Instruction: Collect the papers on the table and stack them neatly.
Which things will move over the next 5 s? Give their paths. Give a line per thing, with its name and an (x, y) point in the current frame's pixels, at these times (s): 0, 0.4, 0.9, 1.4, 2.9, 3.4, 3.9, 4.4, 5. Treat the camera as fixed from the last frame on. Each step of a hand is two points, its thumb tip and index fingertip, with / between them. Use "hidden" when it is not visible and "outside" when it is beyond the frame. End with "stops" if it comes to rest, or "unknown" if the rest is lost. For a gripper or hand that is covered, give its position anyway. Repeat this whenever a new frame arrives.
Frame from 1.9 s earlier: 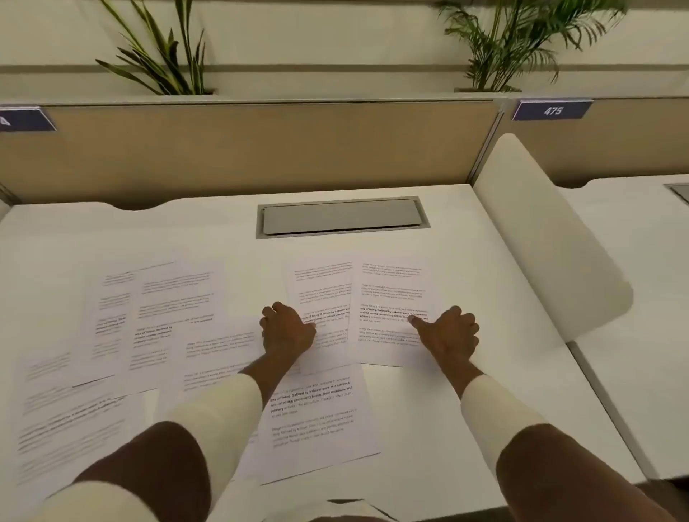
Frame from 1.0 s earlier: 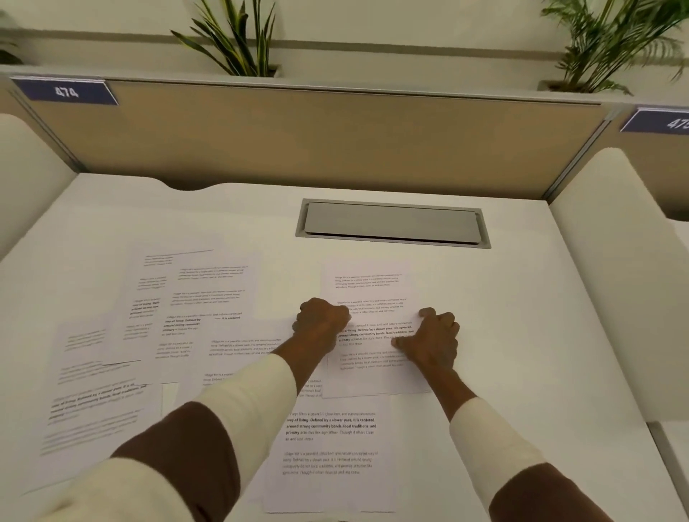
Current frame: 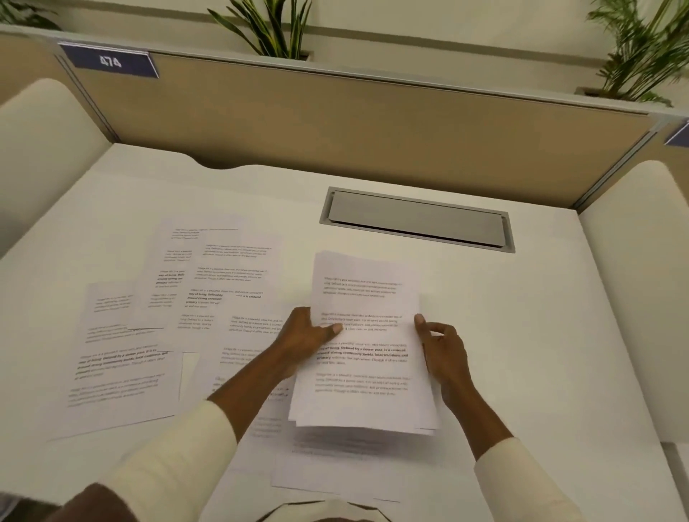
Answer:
stack of printed papers: (364, 342) (263, 399) (194, 418) (165, 420) (121, 405) (109, 400) (122, 402) (112, 407) (75, 409)
printed paper sheet: (339, 452) (353, 405) (329, 407) (269, 387) (207, 363) (97, 391) hidden hidden hidden
printed paper sheet: (250, 371) (250, 371) (250, 371) (250, 371) (250, 371) (250, 371) (231, 383) (240, 387) (229, 309)
left hand: (341, 328)/(338, 317) (241, 383)/(242, 369) (170, 405)/(171, 384) (138, 404)/(151, 384) (77, 390)/(88, 377) (70, 365)/(94, 363) (92, 383)/(97, 363) (81, 390)/(84, 369) (29, 400)/(44, 381)
right hand: (416, 316)/(425, 328) (348, 390)/(404, 381) (355, 401)/(395, 382) (317, 382)/(324, 368) (266, 371)/(272, 369) (162, 390)/(179, 372) (219, 389)/(268, 383) (240, 405)/(291, 391) (241, 312)/(276, 298)

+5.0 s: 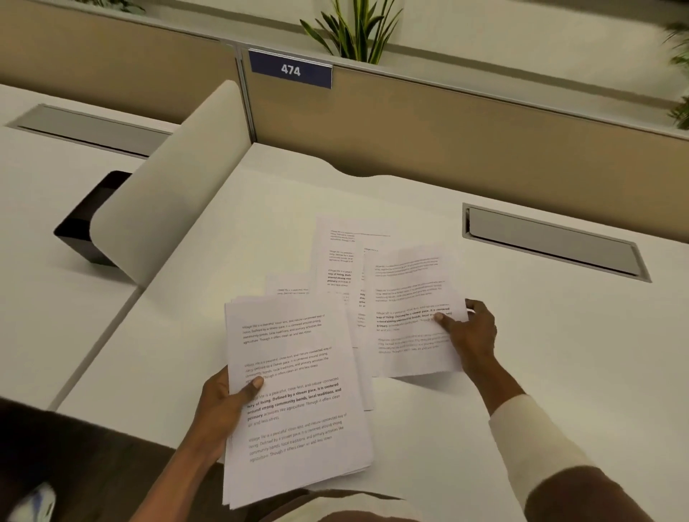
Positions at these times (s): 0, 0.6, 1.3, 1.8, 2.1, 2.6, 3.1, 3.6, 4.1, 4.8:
stack of printed papers: (295, 394) (288, 382) (294, 374) (294, 373) (276, 381) (294, 371) (289, 372) (295, 374) (289, 371) (283, 420)
printed paper sheet: (415, 312) (395, 283) (386, 298) (403, 269) (342, 320) hidden hidden hidden hidden hidden
printed paper sheet: (340, 269) (340, 269) (340, 269) (340, 269) (340, 269) (340, 269) (360, 272) (358, 272) (387, 231) (294, 405)
left hand: (261, 381)/(260, 365) (256, 371)/(255, 356) (261, 361)/(258, 345) (263, 357)/(261, 343) (260, 345)/(263, 339) (262, 358)/(258, 341) (258, 361)/(254, 346) (261, 361)/(258, 347) (256, 361)/(254, 347) (222, 390)/(244, 406)
right hand: (433, 316)/(459, 306) (417, 292)/(436, 289) (395, 312)/(438, 302) (424, 289)/(435, 278) (370, 327)/(375, 308) (354, 310)/(374, 312) (359, 288)/(405, 284) (364, 296)/(386, 288) (416, 261)/(425, 253) (328, 396)/(330, 363)

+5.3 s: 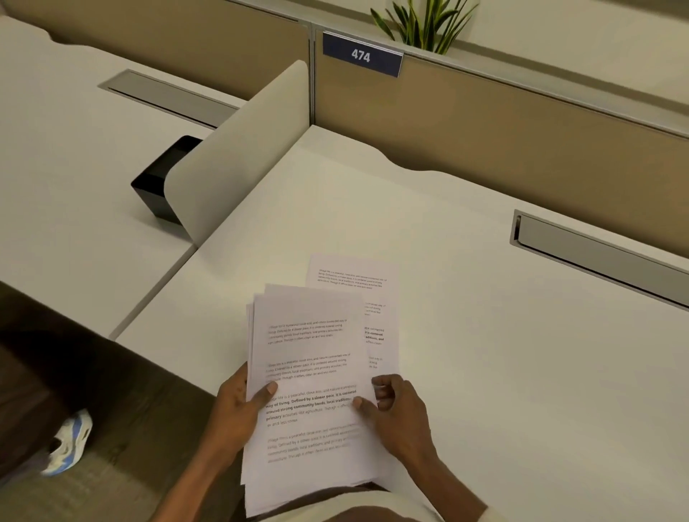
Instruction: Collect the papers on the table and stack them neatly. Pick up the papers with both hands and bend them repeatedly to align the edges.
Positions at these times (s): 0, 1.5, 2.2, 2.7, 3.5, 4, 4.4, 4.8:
stack of printed papers: (314, 396) (359, 343) (396, 363) (470, 391) (632, 322) (679, 334) (657, 335) (624, 329)
left hand: (275, 386)/(276, 362) (341, 319)/(308, 322) (375, 343)/(368, 334) (448, 370)/(447, 358) (595, 307)/(583, 288) (634, 249)/(612, 295) (643, 297)/(590, 286) (581, 319)/(583, 304)
right hand: (355, 397)/(375, 383) (387, 344)/(415, 331) (436, 358)/(448, 363) (511, 381)/(532, 397) (676, 345)/outside outside outside (652, 348)/(684, 338)

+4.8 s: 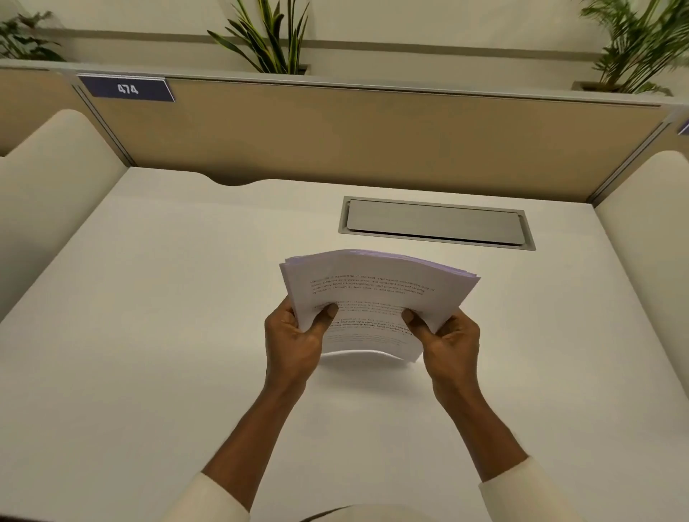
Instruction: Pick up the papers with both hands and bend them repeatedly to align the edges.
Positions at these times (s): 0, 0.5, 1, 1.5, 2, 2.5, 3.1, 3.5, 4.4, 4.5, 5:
stack of printed papers: (369, 303) (370, 306) (371, 303) (372, 302) (370, 306) (370, 305) (370, 305) (370, 306) (371, 330) (362, 327) (357, 319)
left hand: (336, 305)/(326, 291) (303, 247)/(315, 276) (314, 260)/(322, 277) (333, 311)/(315, 287) (325, 308)/(327, 287) (325, 300)/(327, 277) (328, 307)/(330, 284) (330, 313)/(330, 285) (332, 317)/(330, 303) (324, 318)/(320, 304) (325, 325)/(317, 314)
right hand: (403, 312)/(412, 298) (442, 265)/(424, 302) (443, 274)/(421, 279) (397, 305)/(408, 294) (398, 307)/(411, 291) (398, 306)/(413, 289) (394, 307)/(407, 290) (395, 310)/(408, 294) (405, 330)/(411, 318) (409, 346)/(413, 335) (402, 344)/(407, 328)

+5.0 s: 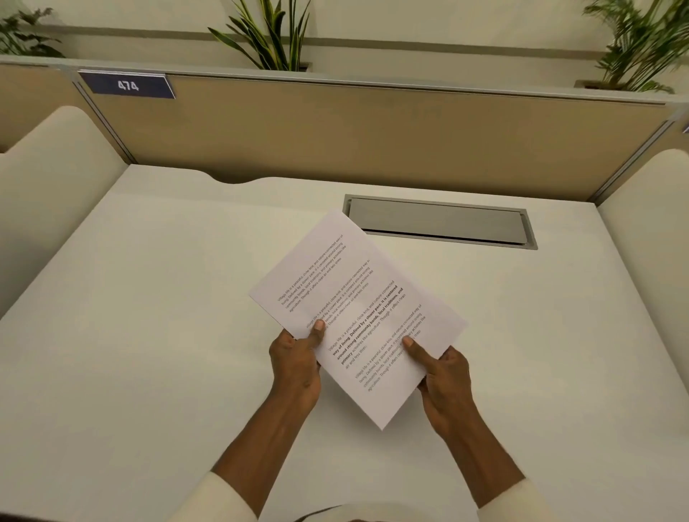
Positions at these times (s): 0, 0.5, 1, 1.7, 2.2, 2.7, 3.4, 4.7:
stack of printed papers: (358, 317) (380, 317) (372, 297) (375, 305) (374, 304) (372, 300) (374, 326) (399, 317)
left hand: (326, 323)/(318, 312) (295, 309)/(290, 291) (309, 294)/(307, 278) (318, 311)/(312, 294) (317, 312)/(313, 295) (314, 311)/(308, 296) (312, 331)/(315, 321) (331, 352)/(326, 336)
right hand: (403, 343)/(408, 327) (435, 327)/(441, 314) (425, 312)/(436, 299) (422, 325)/(433, 311) (421, 325)/(432, 313) (418, 326)/(428, 313) (424, 326)/(432, 313) (426, 317)/(437, 302)

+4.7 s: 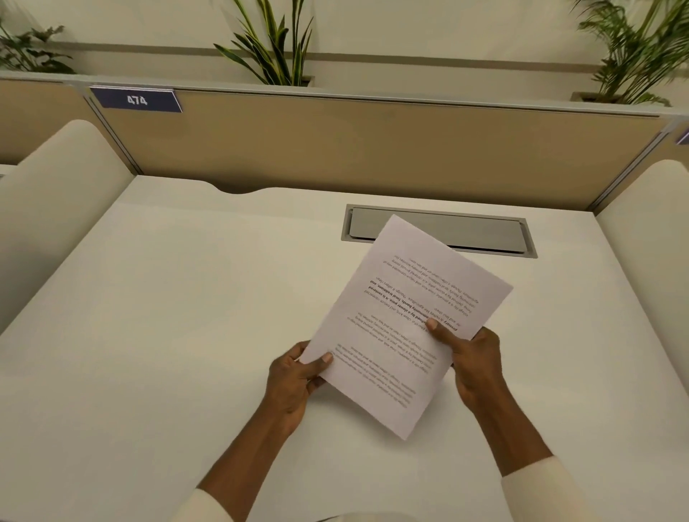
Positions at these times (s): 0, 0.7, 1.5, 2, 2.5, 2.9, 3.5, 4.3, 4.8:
stack of printed papers: (401, 325) (382, 294) (386, 308) (389, 309) (389, 301) (377, 336) (359, 318) (378, 344) (370, 299)
left hand: (333, 360)/(328, 344) (336, 302)/(335, 280) (337, 326)/(334, 303) (341, 328)/(338, 305) (341, 328)/(343, 306) (340, 357)/(344, 336) (343, 352)/(337, 330) (308, 331)/(310, 313) (302, 305)/(303, 286)
right hand: (427, 325)/(438, 310) (403, 299)/(413, 286) (398, 319)/(413, 305) (401, 321)/(412, 308) (401, 321)/(411, 312) (403, 346)/(406, 332) (394, 353)/(403, 338) (432, 340)/(430, 331) (430, 314)/(436, 308)

